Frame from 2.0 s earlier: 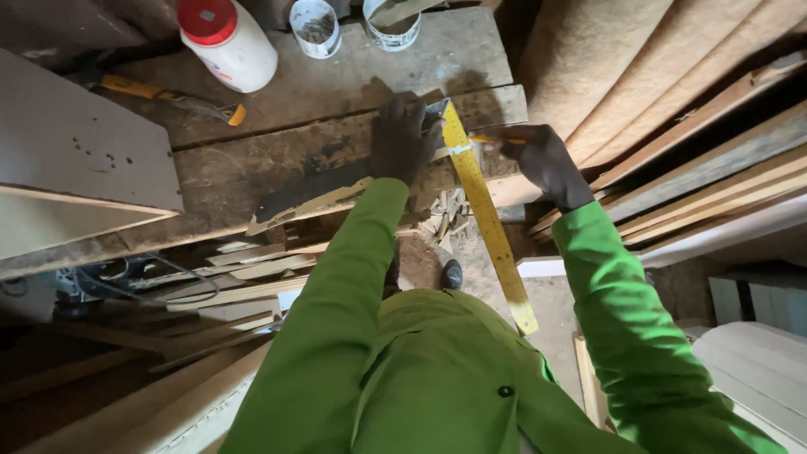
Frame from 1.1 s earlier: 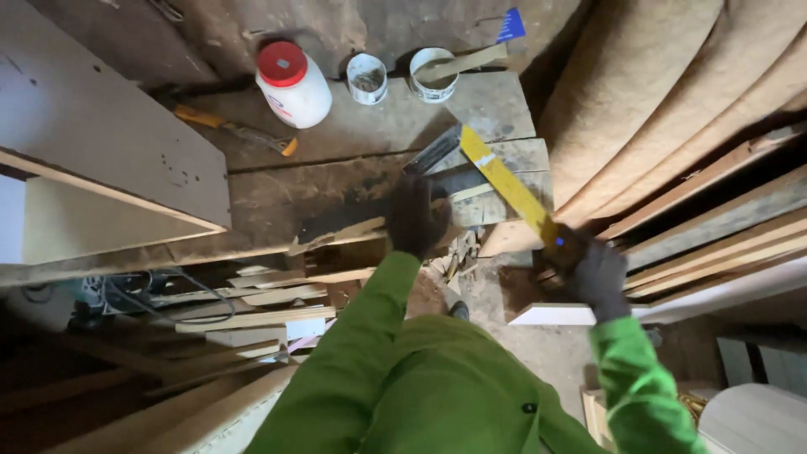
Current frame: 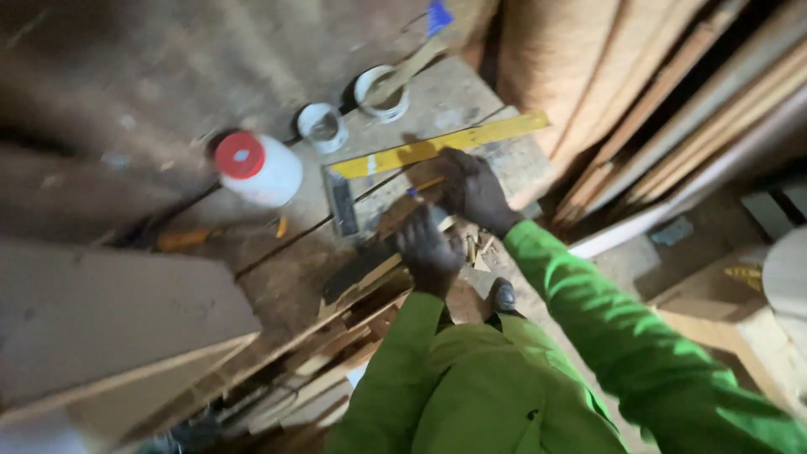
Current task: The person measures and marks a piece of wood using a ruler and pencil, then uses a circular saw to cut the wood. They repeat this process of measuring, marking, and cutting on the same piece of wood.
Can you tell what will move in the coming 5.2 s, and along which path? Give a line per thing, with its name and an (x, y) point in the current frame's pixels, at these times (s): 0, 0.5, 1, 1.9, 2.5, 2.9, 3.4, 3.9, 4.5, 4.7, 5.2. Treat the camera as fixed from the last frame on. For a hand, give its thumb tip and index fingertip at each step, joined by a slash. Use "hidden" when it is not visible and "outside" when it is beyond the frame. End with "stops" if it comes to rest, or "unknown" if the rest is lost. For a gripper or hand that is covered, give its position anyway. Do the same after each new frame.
orange pen with blue cap: (426, 187) (448, 176) (448, 176) hidden hidden hidden hidden hidden hidden hidden hidden
black-faced wood strip: (393, 252) (531, 250) outside outside outside outside outside outside outside outside outside
left hand: (452, 232)/(427, 205) (512, 280)/(514, 237) outside outside outside outside outside outside outside outside outside
right hand: (435, 188)/(435, 174) (584, 325)/(580, 312) outside outside outside outside outside outside outside outside outside

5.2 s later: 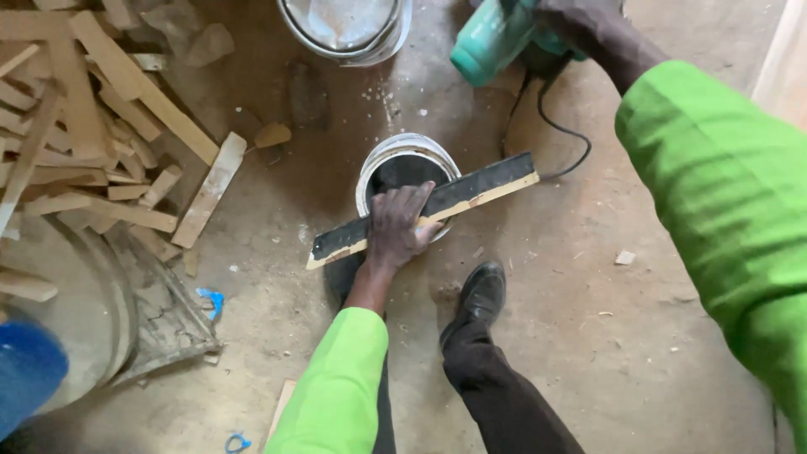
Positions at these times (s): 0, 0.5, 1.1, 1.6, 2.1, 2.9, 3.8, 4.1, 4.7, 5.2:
green circular saw: (523, 32) (671, 280) (560, 273) (537, 275) (524, 281) (526, 276) (528, 272) (528, 272) (531, 268) (529, 265)
left hand: (442, 227)/(431, 183) (451, 232)/(446, 190) (436, 222)/(418, 186) (440, 223)/(420, 185) (437, 222)/(423, 187) (442, 223)/(428, 188) (441, 223)/(428, 193) stops
right hand: (549, 17)/(557, 16) (673, 285)/(665, 281) (549, 305)/(561, 298) (526, 293)/(544, 312) (519, 298)/(537, 326) (526, 296)/(537, 312) (525, 293)/(535, 309) (525, 294)/(537, 309) (529, 290)/(546, 306) (524, 285)/(539, 303)

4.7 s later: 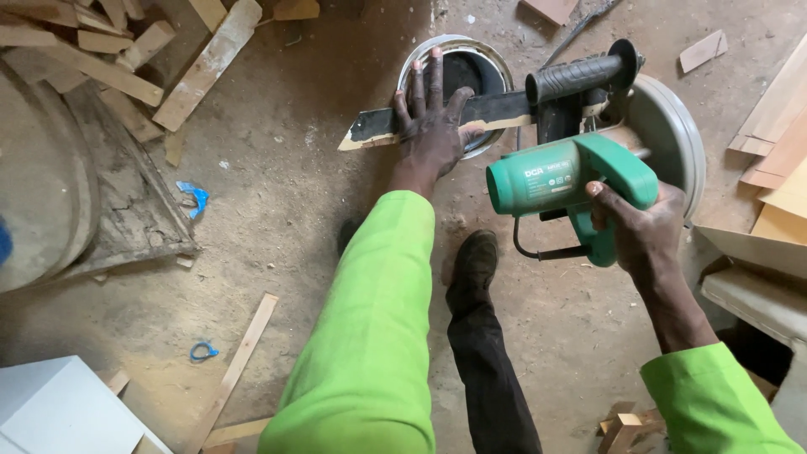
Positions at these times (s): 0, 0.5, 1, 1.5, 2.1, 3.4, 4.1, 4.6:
green circular saw: (595, 165) (595, 161) (596, 157) (596, 155) (597, 152) (603, 119) (611, 89) (711, 179)
right hand: (594, 184)/(603, 205) (592, 177)/(598, 200) (593, 174)/(599, 197) (594, 171)/(599, 194) (594, 166)/(603, 188) (599, 132)/(607, 162) (612, 95)/(619, 120) (731, 200)/(731, 202)

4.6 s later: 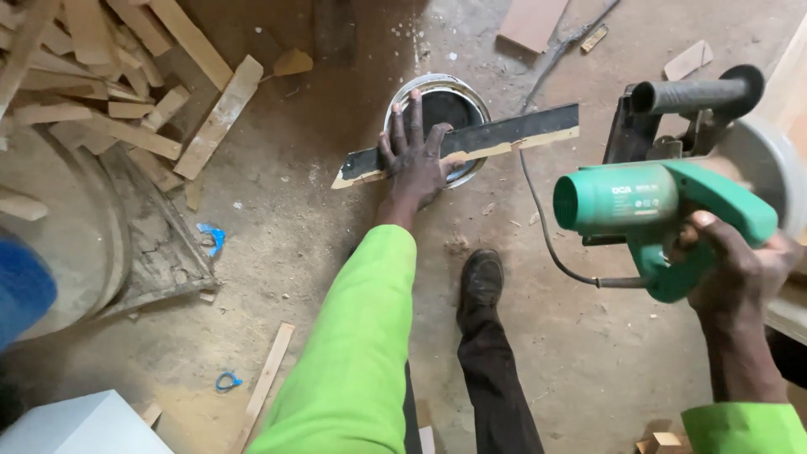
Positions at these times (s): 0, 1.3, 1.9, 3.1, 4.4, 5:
black-faced wood strip: (459, 145) (531, 276) hidden outside outside outside
green circular saw: (681, 195) (607, 156) (607, 156) hidden hidden hidden
left hand: (461, 160)/(451, 130) (506, 329)/(467, 255) unknown
right hand: (700, 215)/(701, 217) outside unknown

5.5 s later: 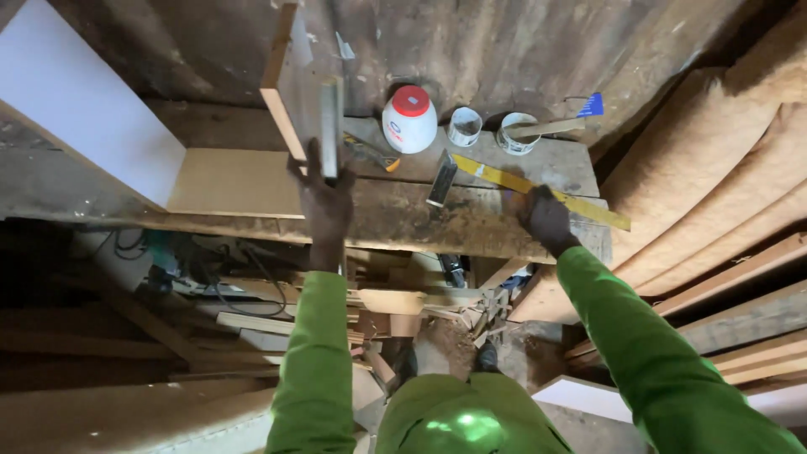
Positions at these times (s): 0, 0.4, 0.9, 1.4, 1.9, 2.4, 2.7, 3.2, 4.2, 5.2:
yellow try square: (527, 188) (521, 186) (624, 222) (601, 175) (560, 131) (724, 261) (408, 229) (254, 169) (289, 175) (289, 175)
orange pen with blue cap: (520, 199) (555, 191) (553, 193) (551, 195) (549, 198) (445, 196) (384, 195) (283, 193) hidden (642, 270)
black-faced wood strip: (332, 170) (347, 195) (533, 214) (454, 230) (367, 248) (435, 235) (283, 300) (307, 338) (541, 246) (541, 254)
U-shaped wooden cabinet frame: (233, 177) (263, 180) (422, 202) (441, 202) (422, 206) (523, 206) stops
left hand: (351, 171)/(313, 144) (368, 171)/(337, 175) (537, 218)/(527, 181) (504, 237)/(499, 204) (398, 235)/(380, 227) (460, 236)/(434, 201) (294, 293)/(296, 297) (240, 366)/(276, 339) (490, 234)/(492, 238) (545, 275)/(553, 230)
right hand: (517, 203)/(531, 203) (543, 214)/(568, 191) (652, 275)/(651, 264) (585, 224)/(597, 227) (518, 190)/(542, 201) (686, 227)/(706, 218) (431, 279)/(445, 274) (279, 202)/(279, 174) (598, 268)/(611, 247) (621, 257)/(625, 267)

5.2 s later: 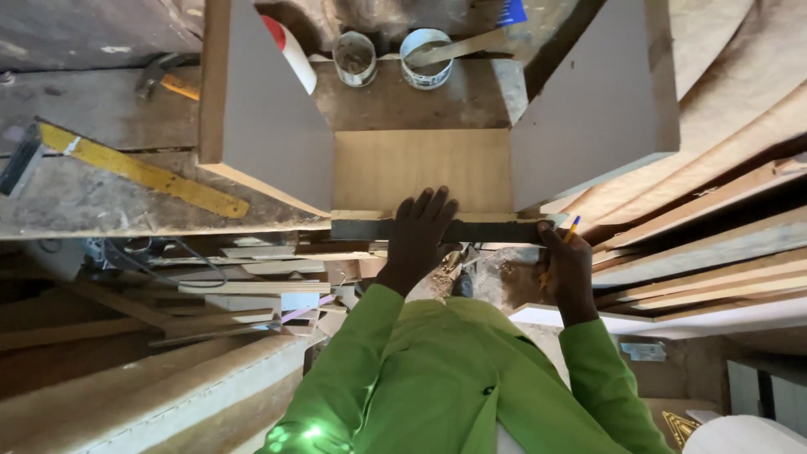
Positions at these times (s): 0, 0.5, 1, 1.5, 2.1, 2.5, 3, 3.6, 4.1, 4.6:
orange pen with blue cap: (567, 235) (606, 232) (579, 221) (578, 217) (576, 237) (563, 227) (568, 230) (570, 225) (565, 226) (568, 234)
left hand: (455, 250)/(456, 201) (455, 254)/(451, 206) (445, 240)/(460, 222) (448, 249)/(456, 211) stops
right hand: (539, 225)/(545, 235) (581, 242)/(572, 236) (553, 236)/(546, 230) (551, 229)/(537, 225) (542, 224)/(541, 215) (529, 219)/(528, 210) (533, 221)/(532, 217) stops

